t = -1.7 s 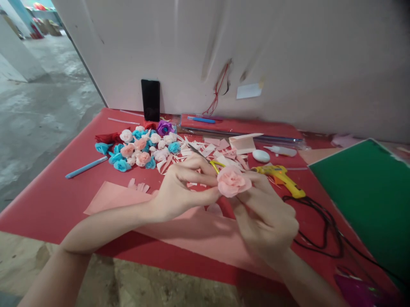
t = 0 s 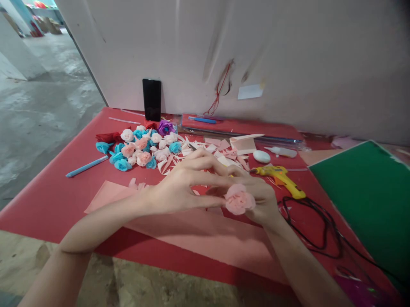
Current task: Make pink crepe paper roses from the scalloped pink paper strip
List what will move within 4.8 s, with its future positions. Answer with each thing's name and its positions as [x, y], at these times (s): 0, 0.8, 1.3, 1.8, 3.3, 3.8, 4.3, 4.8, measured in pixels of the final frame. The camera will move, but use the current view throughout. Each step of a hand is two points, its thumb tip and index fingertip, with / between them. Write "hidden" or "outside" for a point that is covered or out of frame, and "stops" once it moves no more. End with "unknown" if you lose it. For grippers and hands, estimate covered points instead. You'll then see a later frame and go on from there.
pink crepe paper rose on a stem: [239, 200] [248, 193] [244, 197] [283, 183] hidden [244, 193] [237, 191] [234, 187]
pink crepe paper petal: [215, 211] [215, 211] [218, 212] [220, 162] [236, 177] [239, 175] [241, 174] [246, 173]
left hand: [233, 203]/[233, 193] [204, 192]/[202, 196] [220, 210]/[215, 208] [214, 162]/[213, 158] [230, 192]/[245, 198] [234, 194]/[236, 198] [229, 193]/[228, 207] [240, 195]/[221, 208]
right hand: [221, 192]/[221, 204] [240, 188]/[224, 192] [240, 188]/[220, 189] [244, 178]/[238, 178] unknown

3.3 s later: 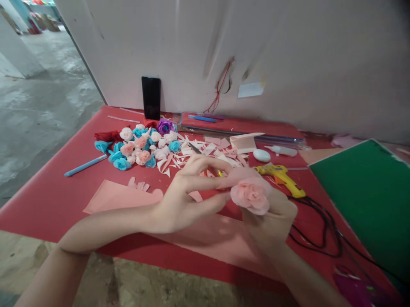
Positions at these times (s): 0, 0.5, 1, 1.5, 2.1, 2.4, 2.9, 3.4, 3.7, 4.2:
pink crepe paper rose on a stem: hidden [244, 192] [237, 190] [234, 186] [230, 178] [226, 174] [240, 170] [235, 174] [234, 177] [232, 181]
pink crepe paper petal: [237, 176] [239, 174] [242, 172] [246, 171] [236, 167] [228, 171] [234, 178] [232, 184] [235, 189] [235, 193]
left hand: [230, 191]/[246, 197] [234, 193]/[237, 197] [229, 192]/[228, 206] [240, 194]/[221, 207] [234, 190]/[227, 204] [227, 185]/[229, 194] [226, 180]/[234, 181] [229, 189]/[233, 185] [228, 191]/[229, 189] [227, 187]/[221, 197]

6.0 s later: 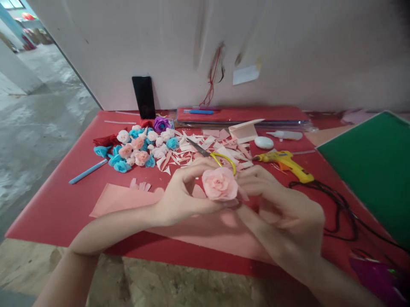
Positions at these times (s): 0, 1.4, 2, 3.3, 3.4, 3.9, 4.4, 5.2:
pink crepe paper rose on a stem: [220, 185] [210, 193] [220, 182] [218, 186] [218, 187] [216, 189] [209, 194] [208, 202]
left hand: [236, 204]/[233, 193] [233, 212]/[226, 206] [234, 213]/[234, 196] [230, 206]/[226, 198] [230, 207]/[224, 199] [233, 210]/[223, 201] [219, 202]/[222, 204] [213, 207]/[219, 208]
right hand: [230, 194]/[230, 206] [233, 200]/[235, 217] [223, 192]/[224, 203] [223, 193]/[228, 212] [225, 193]/[227, 212] [224, 197]/[229, 213] [225, 201]/[224, 212] [231, 199]/[227, 212]

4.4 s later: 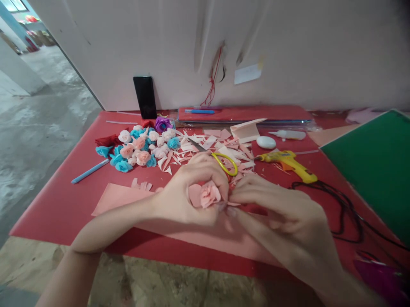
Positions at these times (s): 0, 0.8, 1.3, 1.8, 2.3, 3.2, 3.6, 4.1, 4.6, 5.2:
pink crepe paper rose on a stem: [210, 194] [209, 202] [206, 199] [209, 199] [213, 199] [221, 193] [252, 218] [250, 210] [254, 212] [253, 214]
left hand: [220, 202]/[223, 204] [214, 207]/[220, 208] [216, 203]/[219, 204] [216, 204]/[222, 204] [213, 206]/[224, 202] [223, 176]/[226, 183] [229, 195]/[228, 200] [234, 197]/[241, 198] [234, 203]/[235, 207] [239, 210]/[234, 211]
right hand: [227, 201]/[225, 212] [233, 199]/[228, 213] [233, 201]/[224, 205] [236, 202]/[225, 210] [235, 202]/[227, 213] [233, 184]/[221, 198] [250, 190]/[235, 207] [232, 196]/[221, 200] [233, 198]/[228, 208] [232, 205]/[229, 211]

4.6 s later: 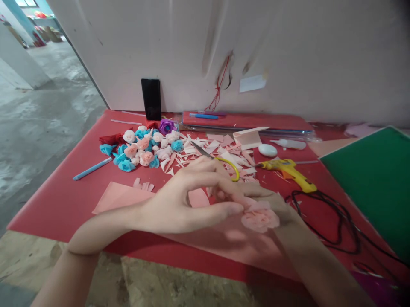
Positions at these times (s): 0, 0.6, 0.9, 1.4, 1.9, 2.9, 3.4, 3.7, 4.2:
pink crepe paper rose on a stem: [260, 217] [259, 219] [258, 221] [257, 221] [243, 238] [233, 248] [231, 246] [226, 239] [224, 233]
left hand: [243, 207]/[243, 212] [246, 215]/[242, 215] [246, 217]/[239, 217] [240, 218]/[234, 220] [244, 215]/[235, 229] [236, 235]/[236, 257] [230, 234]/[233, 242] [225, 226]/[227, 242] [227, 219]/[229, 235]
right hand: [239, 202]/[232, 212] [238, 209]/[234, 215] [240, 227]/[238, 219] [246, 206]/[240, 217] [249, 218]/[236, 228] [243, 226]/[243, 241] [232, 215]/[236, 237] [229, 213]/[233, 236] [231, 210]/[229, 233]

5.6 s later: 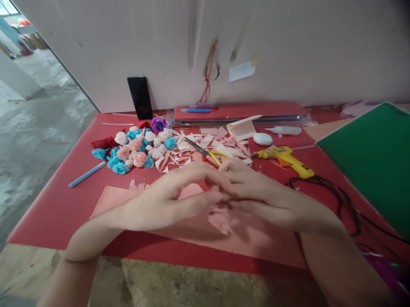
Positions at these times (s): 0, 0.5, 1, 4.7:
pink crepe paper rose on a stem: [220, 218] [243, 218] [249, 210] [204, 173]
left hand: [219, 194]/[233, 198] [235, 202]/[236, 210] [229, 190]/[239, 204] [196, 189]/[200, 192]
right hand: [224, 196]/[222, 215] [235, 195]/[232, 208] [233, 193]/[233, 200] [207, 171]/[213, 180]

